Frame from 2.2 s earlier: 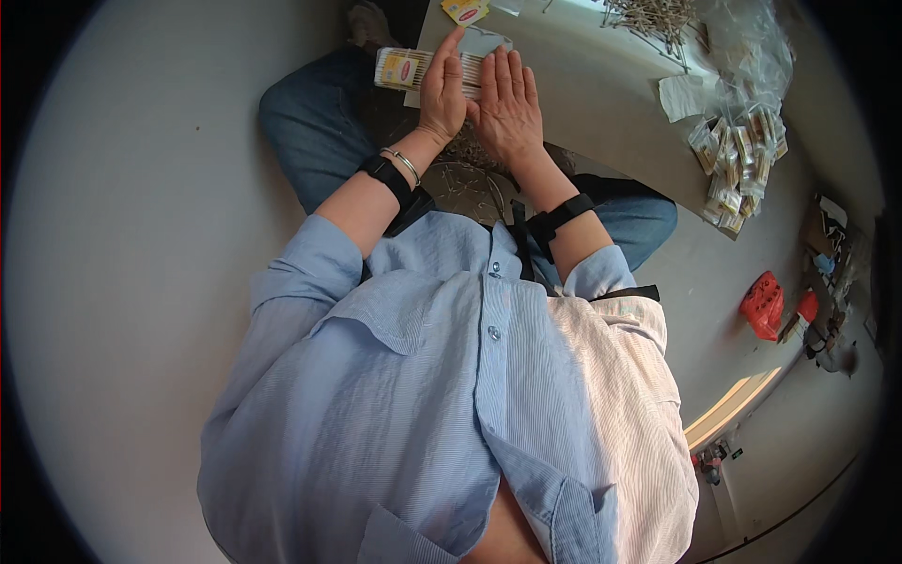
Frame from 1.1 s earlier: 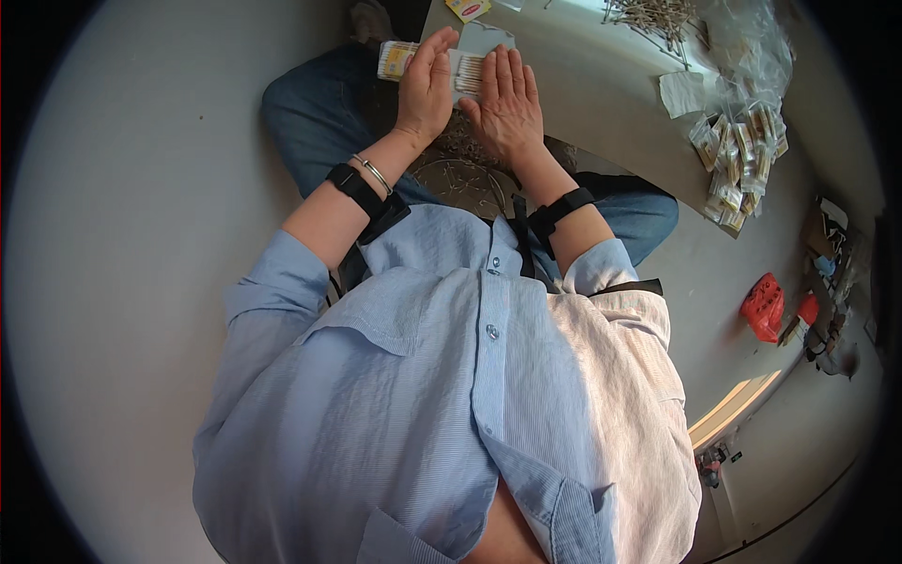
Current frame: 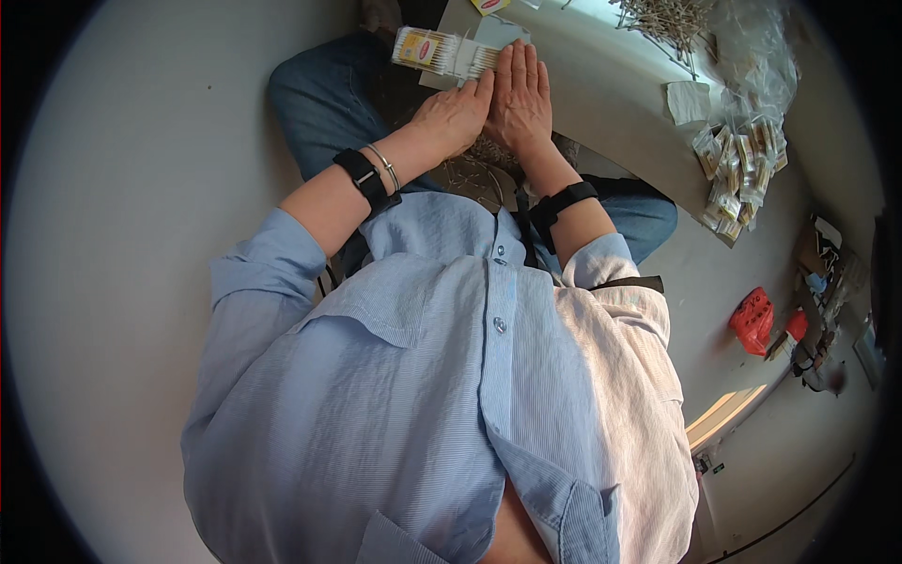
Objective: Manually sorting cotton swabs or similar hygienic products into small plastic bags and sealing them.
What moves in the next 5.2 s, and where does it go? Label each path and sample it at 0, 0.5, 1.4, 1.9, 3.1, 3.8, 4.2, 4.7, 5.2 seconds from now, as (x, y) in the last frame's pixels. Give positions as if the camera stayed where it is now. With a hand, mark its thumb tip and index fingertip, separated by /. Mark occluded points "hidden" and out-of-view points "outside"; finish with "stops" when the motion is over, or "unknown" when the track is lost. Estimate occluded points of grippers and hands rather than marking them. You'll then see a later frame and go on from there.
bunch of wooden cotton swabs: (486, 61) (487, 60) (488, 59) (486, 58) hidden (505, 70) stops
single cotton swab: hidden hidden hidden hidden outside outside (590, 41) hidden hidden
left hand: (475, 111)/(482, 83) (476, 109)/(488, 69) (481, 103)/(484, 74) (481, 101)/(487, 60) (500, 52)/(504, 35) (495, 55)/(505, 44) (496, 56)/(507, 43) (485, 50)/(491, 21) (483, 51)/(493, 23)

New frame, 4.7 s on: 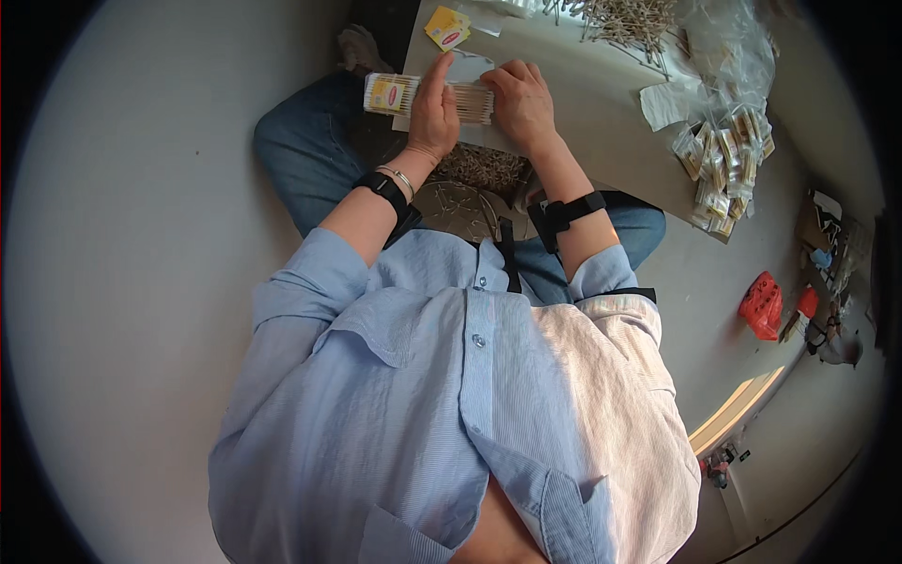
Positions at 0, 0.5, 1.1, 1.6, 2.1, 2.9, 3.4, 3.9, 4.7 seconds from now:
bunch of wooden cotton swabs: (472, 103) (470, 105) (457, 101) (456, 97) (454, 96) stops
left hand: (449, 87)/(451, 56) (447, 88)/(453, 58) (442, 80)/(453, 60) (443, 149)/(454, 118) (454, 152)/(459, 122) (453, 147)/(459, 109) (454, 140)/(458, 97) (458, 137)/(458, 97) (457, 124)/(458, 88)
right hand: (497, 85)/(489, 75) (500, 91)/(506, 65) (451, 130)/(472, 83) (450, 137)/(475, 80) unknown

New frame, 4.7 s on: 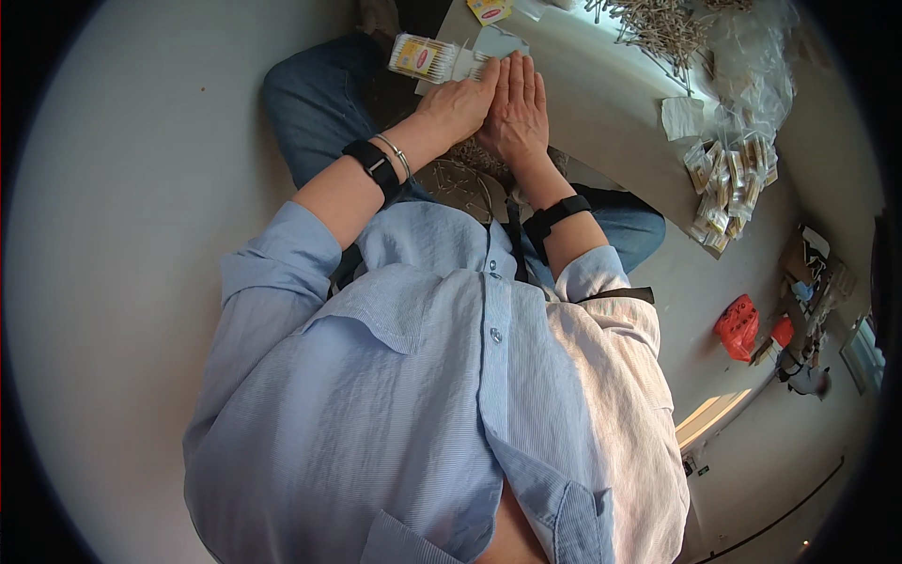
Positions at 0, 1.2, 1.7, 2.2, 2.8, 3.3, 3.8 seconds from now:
bunch of wooden cotton swabs: (481, 65) (482, 75) (472, 75) (476, 75) (458, 68) (444, 64) (440, 63)
left hand: (480, 98)/(487, 63) (484, 70)/(483, 35) (464, 53)/(476, 29) (467, 52)/(477, 30) (398, 35)/(392, 13) (411, 41)/(419, 30) (411, 47)/(415, 29)
right hand: (478, 110)/(506, 60) (467, 114)/(503, 66) (454, 113)/(493, 68) (452, 109)/(495, 65) unknown

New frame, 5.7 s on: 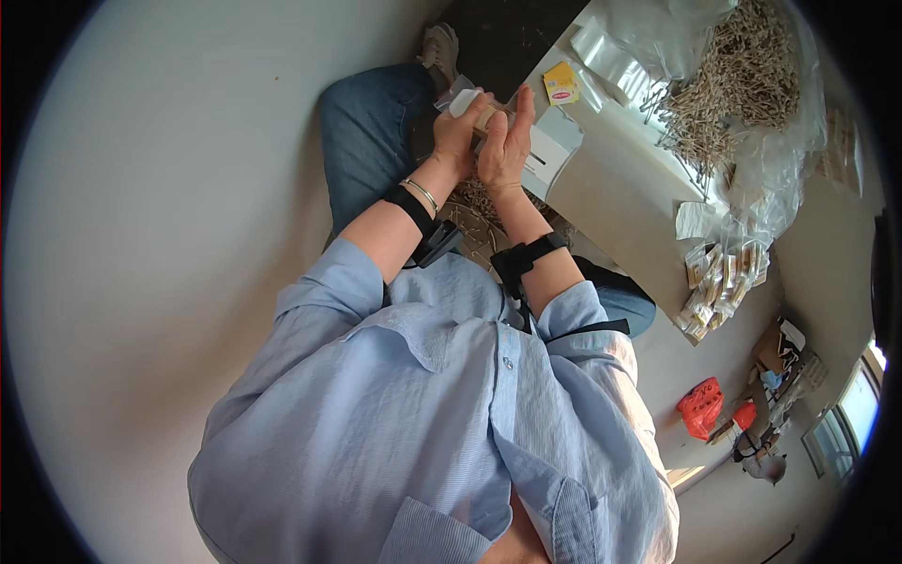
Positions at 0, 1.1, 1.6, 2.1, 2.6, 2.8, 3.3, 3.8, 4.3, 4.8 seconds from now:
small clear plastic bag with yellow label: (475, 110) (476, 111) (468, 98) (448, 64) (560, 230) (562, 263) (544, 273) (540, 276) (568, 271) (572, 255)
bunch of wooden cotton swabs: (486, 117) hidden hidden (484, 74) (589, 225) (585, 233) (558, 235) (555, 254) (585, 258) (589, 241)
left hand: (486, 99)/(488, 98) (491, 102)/(497, 101) (483, 93)/(490, 96) (467, 43)/(482, 35) (598, 205)/(612, 175) (592, 209)/(608, 190) (571, 212)/(586, 192) (573, 231)/(586, 220) (593, 231)/(605, 220) (582, 210)/(601, 199)
right hand: (498, 113)/(527, 89) (498, 113)/(528, 90) (501, 106)/(520, 77) (571, 130)/(582, 31) (697, 289)/(711, 131) (678, 309)/(708, 209) (598, 270)/(606, 272) (592, 282)/(592, 291) (619, 272)/(634, 286) (621, 261)/(608, 245)

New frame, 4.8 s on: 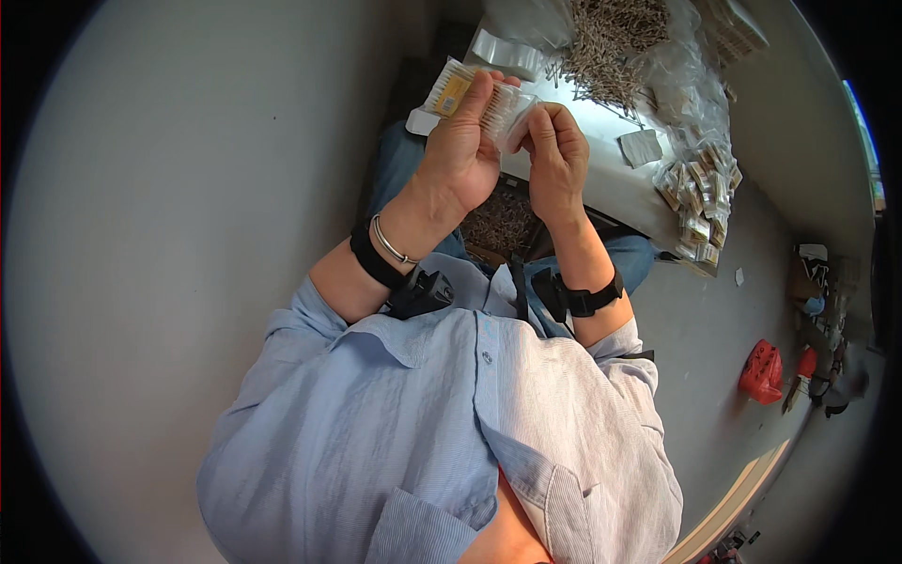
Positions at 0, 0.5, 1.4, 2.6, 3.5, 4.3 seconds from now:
small clear plastic bag with yellow label: (476, 100) (488, 107) (537, 122) (513, 148) (518, 158) (517, 146)
left hand: (471, 78)/(491, 80) (477, 93)/(482, 83) (528, 122)/(525, 104) (516, 149)/(521, 138) (517, 157)/(520, 151) (519, 144)/(524, 147)
right hand: (531, 113)/(518, 112) (526, 123)/(527, 118) (537, 125)/(538, 103) (525, 150)/(522, 140) (529, 159)/(529, 154) (529, 144)/(525, 148)

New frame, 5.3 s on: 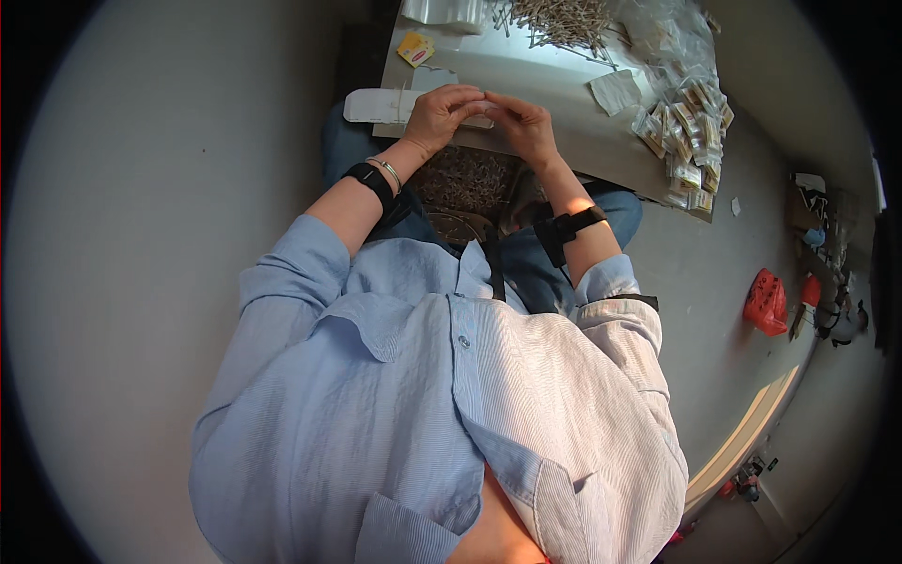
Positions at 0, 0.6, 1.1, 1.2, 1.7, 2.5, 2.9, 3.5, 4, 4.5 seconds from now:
left hand: (480, 106)/(479, 93) (484, 119)/(484, 106) (481, 118)/(480, 107) (479, 119)/(480, 108) (488, 126)/(491, 110) (484, 121)/(488, 105) (481, 124)/(482, 110) (487, 121)/(488, 109) (485, 113)/(489, 103) (482, 117)/(486, 110)
right hand: (488, 111)/(487, 98) (505, 123)/(489, 105) (491, 120)/(491, 103) (490, 126)/(491, 110) (501, 129)/(495, 114) (488, 127)/(494, 116) (488, 125)/(492, 114) (494, 119)/(498, 104) stops

